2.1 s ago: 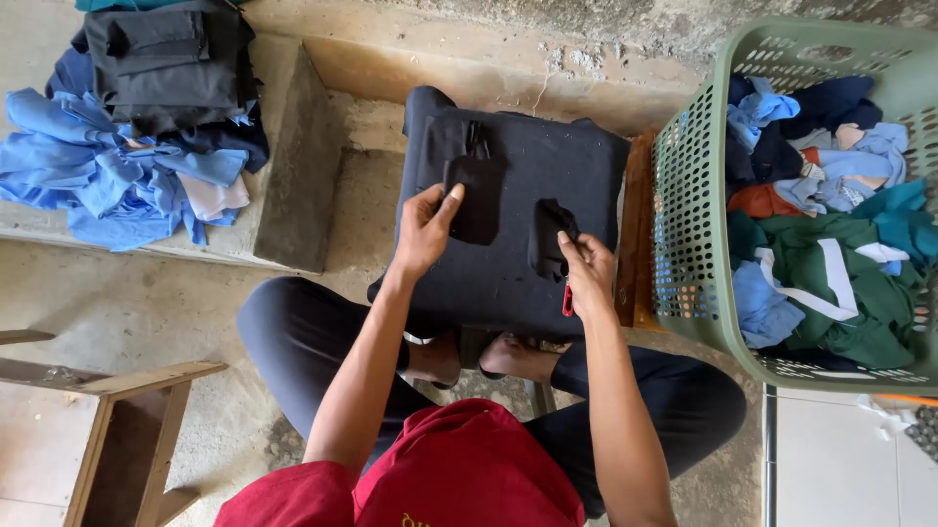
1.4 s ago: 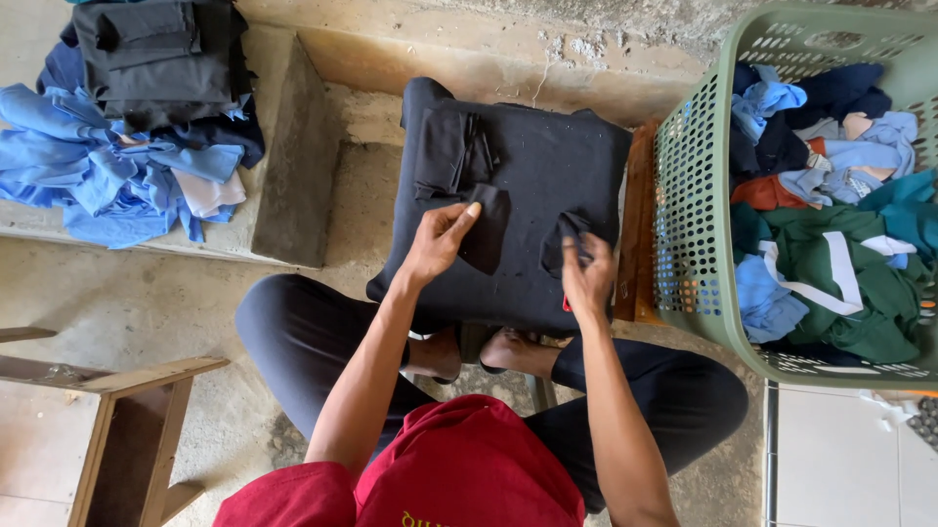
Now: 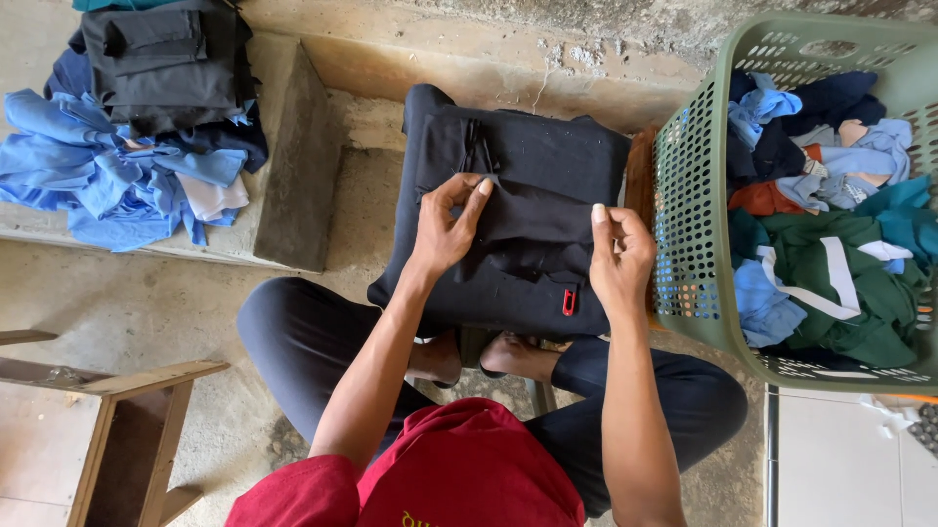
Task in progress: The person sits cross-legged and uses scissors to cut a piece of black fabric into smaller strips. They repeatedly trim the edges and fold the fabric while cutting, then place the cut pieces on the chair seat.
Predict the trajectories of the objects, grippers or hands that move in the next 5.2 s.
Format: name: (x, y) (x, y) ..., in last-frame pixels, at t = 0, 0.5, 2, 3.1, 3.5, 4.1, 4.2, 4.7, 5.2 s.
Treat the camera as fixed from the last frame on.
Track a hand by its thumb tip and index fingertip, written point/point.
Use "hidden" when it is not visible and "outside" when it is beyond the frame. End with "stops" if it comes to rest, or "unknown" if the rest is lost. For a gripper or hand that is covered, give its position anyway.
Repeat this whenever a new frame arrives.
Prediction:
black fabric piece: (533, 220) (530, 216) (505, 256) (509, 253) (474, 275) (506, 220) (509, 220) (555, 275) (564, 271)
left hand: (485, 184)/(492, 192) (467, 146)/(476, 152) (450, 273)/(440, 269) (461, 222)/(476, 213) (515, 223)/(528, 228) (493, 155)/(513, 151) (489, 153)/(509, 150) (560, 245)/(577, 209) (582, 234)/(584, 231)
right hand: (599, 214)/(591, 221) (558, 240)/(569, 235) (570, 272)/(593, 270) (594, 246)/(599, 250) (513, 269)/(516, 220) (556, 269)/(569, 210) (566, 264)/(575, 209) (574, 217)/(574, 217) (600, 224)/(600, 241)

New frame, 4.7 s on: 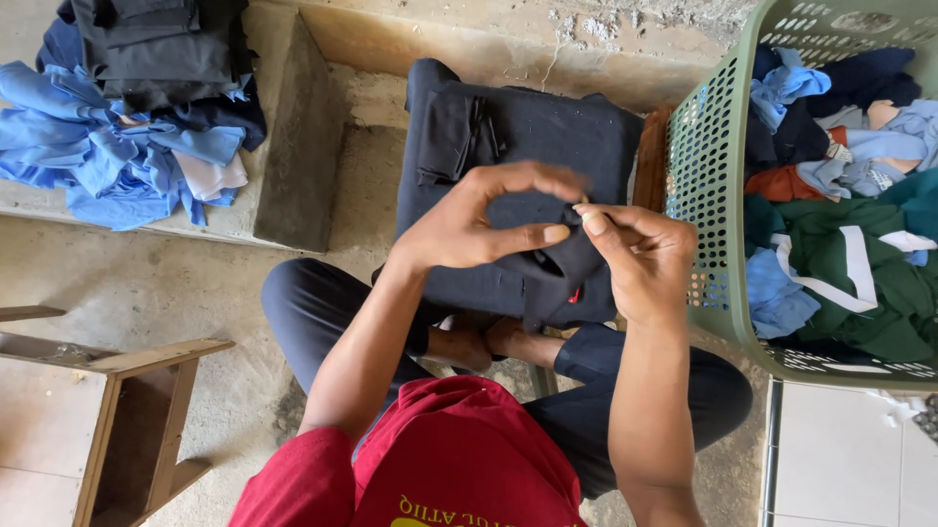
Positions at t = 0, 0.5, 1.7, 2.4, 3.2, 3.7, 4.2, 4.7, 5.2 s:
black fabric piece: (560, 266) (570, 263) (521, 247) (567, 256) (564, 220) (562, 210) (554, 216) (538, 240) (517, 211)
left hand: (566, 236)/(585, 197) (589, 225)/(592, 222) (521, 138)/(524, 168) (565, 239)/(579, 209) (516, 145)/(529, 134) (460, 133)/(471, 125) (495, 161)/(497, 138) (572, 223)/(586, 209) (536, 195)/(540, 194)
right hand: (582, 205)/(582, 205) (609, 212)/(609, 230) (541, 269)/(569, 279) (571, 228)/(572, 217) (608, 254)/(621, 259) (664, 235)/(678, 279) (654, 236)/(640, 236) (585, 216)/(586, 210) (608, 248)/(617, 254)

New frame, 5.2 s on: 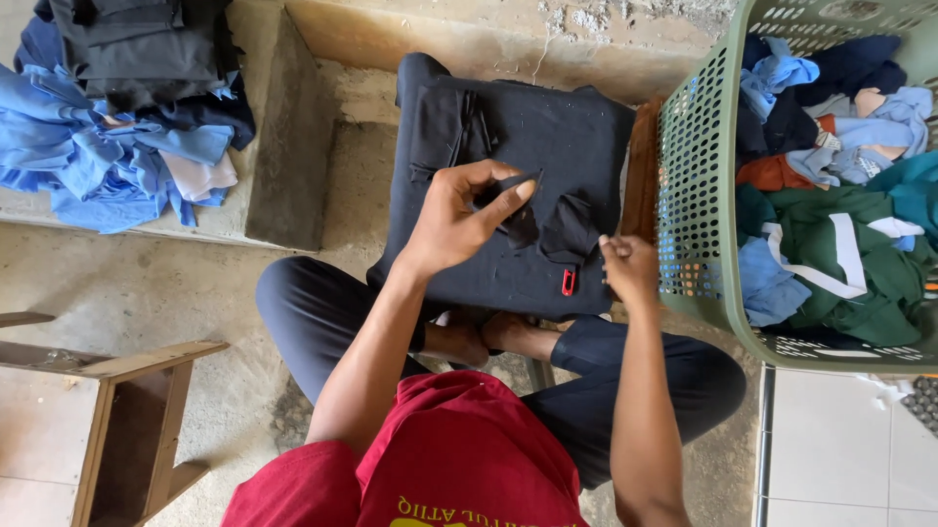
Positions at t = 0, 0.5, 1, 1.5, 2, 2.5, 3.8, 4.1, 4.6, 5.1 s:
black fabric piece: (510, 205) (481, 225) (484, 216) (503, 230) (514, 213) (520, 224) (514, 238) (510, 239) (514, 252) (513, 256)
crumpled black fabric scrap: (569, 230) (558, 216) (497, 202) stops
white-handled thread snips: hidden hidden (569, 225) (572, 221) (600, 198) (615, 231) (613, 261) (614, 276) (600, 284) (600, 289)
left hand: (529, 188)/(532, 187) (515, 182)/(518, 182) (516, 182)/(517, 182) (553, 229)/(555, 214) (556, 214)/(561, 200) (561, 235)/(563, 218) (565, 256)/(566, 244) (564, 256)/(567, 243) (566, 266)/(572, 253) (569, 277)/(575, 265)
right hand: (602, 240)/(611, 246) (556, 231)/(560, 236) (546, 229)/(547, 242) (567, 225)/(574, 223) (590, 185)/(600, 165) (558, 231)/(566, 220) (636, 250)/(593, 227) (623, 274)/(588, 259) (604, 287)/(585, 272) (598, 293)/(585, 275)

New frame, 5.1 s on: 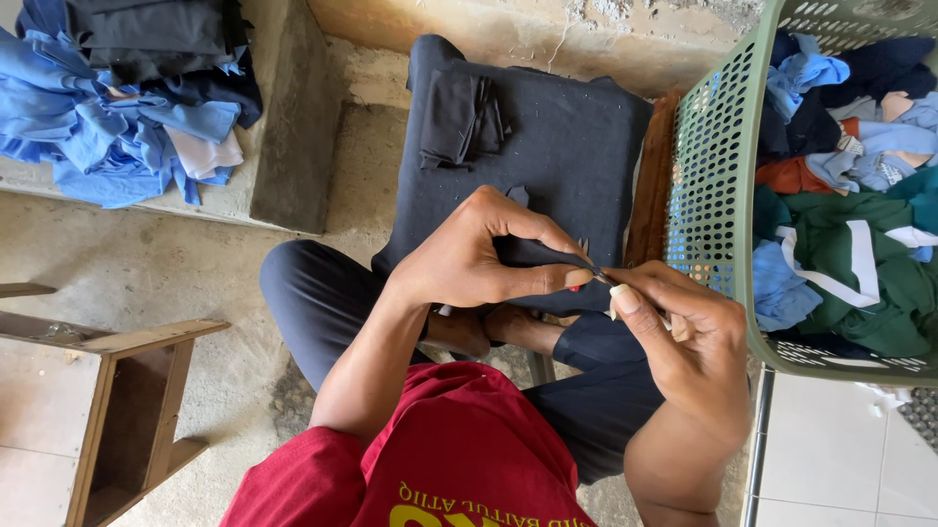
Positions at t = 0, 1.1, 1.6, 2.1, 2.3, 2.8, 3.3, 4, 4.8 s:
black fabric piece: (533, 253) (534, 252) (534, 252) (532, 252) (532, 252) (535, 256) (539, 262) (528, 267) (543, 287)
white-handled thread snips: (619, 290) (621, 289) (621, 289) (620, 289) (620, 290) (653, 278) (668, 293) (649, 328) (654, 317)
left hand: (591, 279)/(599, 266) (588, 277)/(599, 265) (588, 277)/(600, 265) (588, 275)/(596, 263) (587, 274)/(595, 264) (591, 280)/(602, 268) (589, 280)/(599, 275) (578, 286)/(591, 270) (575, 307)/(600, 292)
right hand: (617, 294)/(603, 274) (615, 287)/(599, 276) (615, 287)/(600, 276) (612, 284)/(599, 275) (610, 283)/(597, 276) (618, 281)/(607, 262) (597, 264)/(602, 264) (658, 333)/(598, 297) (627, 312)/(621, 285)

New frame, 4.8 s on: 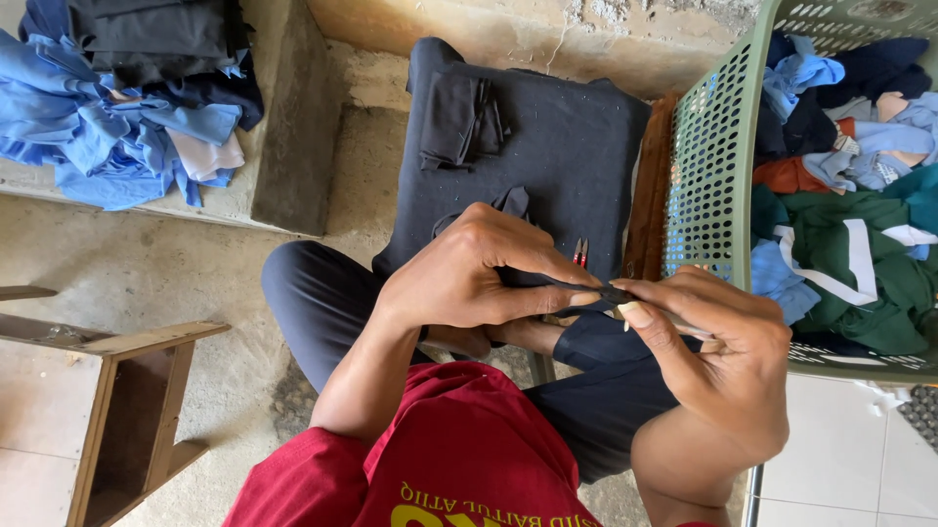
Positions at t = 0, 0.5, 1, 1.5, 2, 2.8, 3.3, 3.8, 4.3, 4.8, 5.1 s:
black fabric piece: (545, 283) (546, 281) (543, 278) (542, 277) (531, 256) (550, 260) (541, 248) (525, 248) (531, 266) (561, 314) (536, 295)
white-handled thread snips: (655, 312) (655, 312) (663, 314) (666, 312) (688, 283) (664, 301) (615, 294) (658, 302) (677, 297) (680, 290) (655, 296)
left hand: (577, 301)/(601, 287) (576, 298)/(602, 284) (579, 298)/(603, 278) (579, 297)/(601, 276) (586, 267)/(600, 252) (585, 228)/(582, 231) (582, 203)/(573, 215) (531, 150)/(521, 167) (531, 157)/(531, 147) (590, 272)/(605, 253) (590, 254)/(588, 257)
right hand: (628, 307)/(622, 280) (627, 308)/(622, 282) (630, 298)/(623, 283) (629, 294)/(623, 288) (624, 288)/(632, 260) (597, 254)/(581, 255) (557, 268)/(564, 282) (590, 282)/(583, 284) (616, 274)/(627, 318) (619, 269)/(615, 317) (567, 291)/(585, 302)

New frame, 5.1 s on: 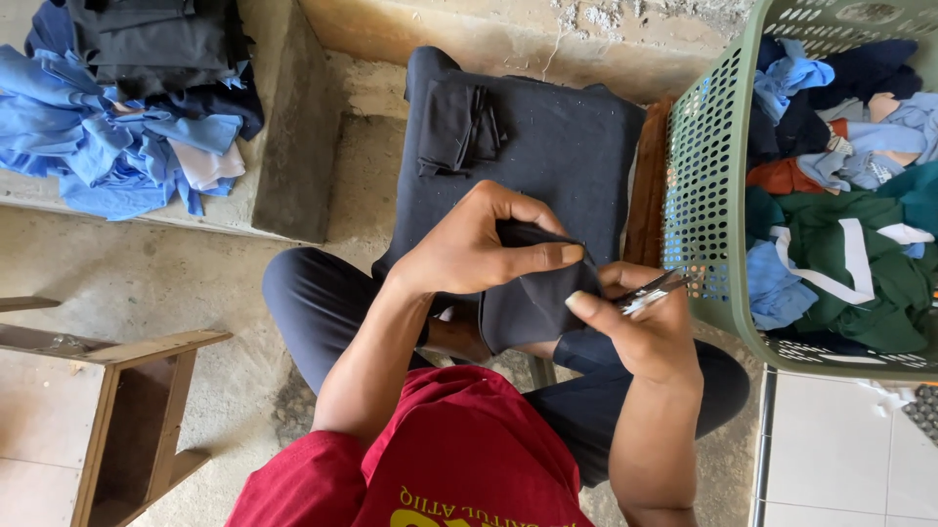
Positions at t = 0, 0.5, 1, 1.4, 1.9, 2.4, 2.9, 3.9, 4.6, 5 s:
black fabric piece: (531, 296) (537, 285) (543, 275) (558, 280) (540, 275) (535, 290) (536, 289) (516, 291) (515, 290) (518, 272)
white-handled thread snips: (648, 296) (646, 303) (658, 288) (664, 283) (659, 279) (642, 284) (655, 277) (627, 304) (641, 300) (618, 296)
left hand: (581, 254)/(580, 257) (582, 242)/(581, 242) (563, 222)/(563, 224) (552, 207)/(561, 219) (553, 194)/(561, 201) (583, 252)/(586, 253) (536, 256)/(549, 249) (564, 248)/(561, 273) (560, 233)/(564, 256) (564, 216)/(571, 238)
right hand: (561, 292)/(579, 302) (572, 294)/(576, 307) (607, 269)/(590, 292) (630, 258)/(615, 302) (586, 269)/(576, 271) (552, 278)/(575, 268) (574, 265)/(580, 268) (545, 294)/(553, 297) (570, 298)/(555, 290) (544, 308)/(546, 268)

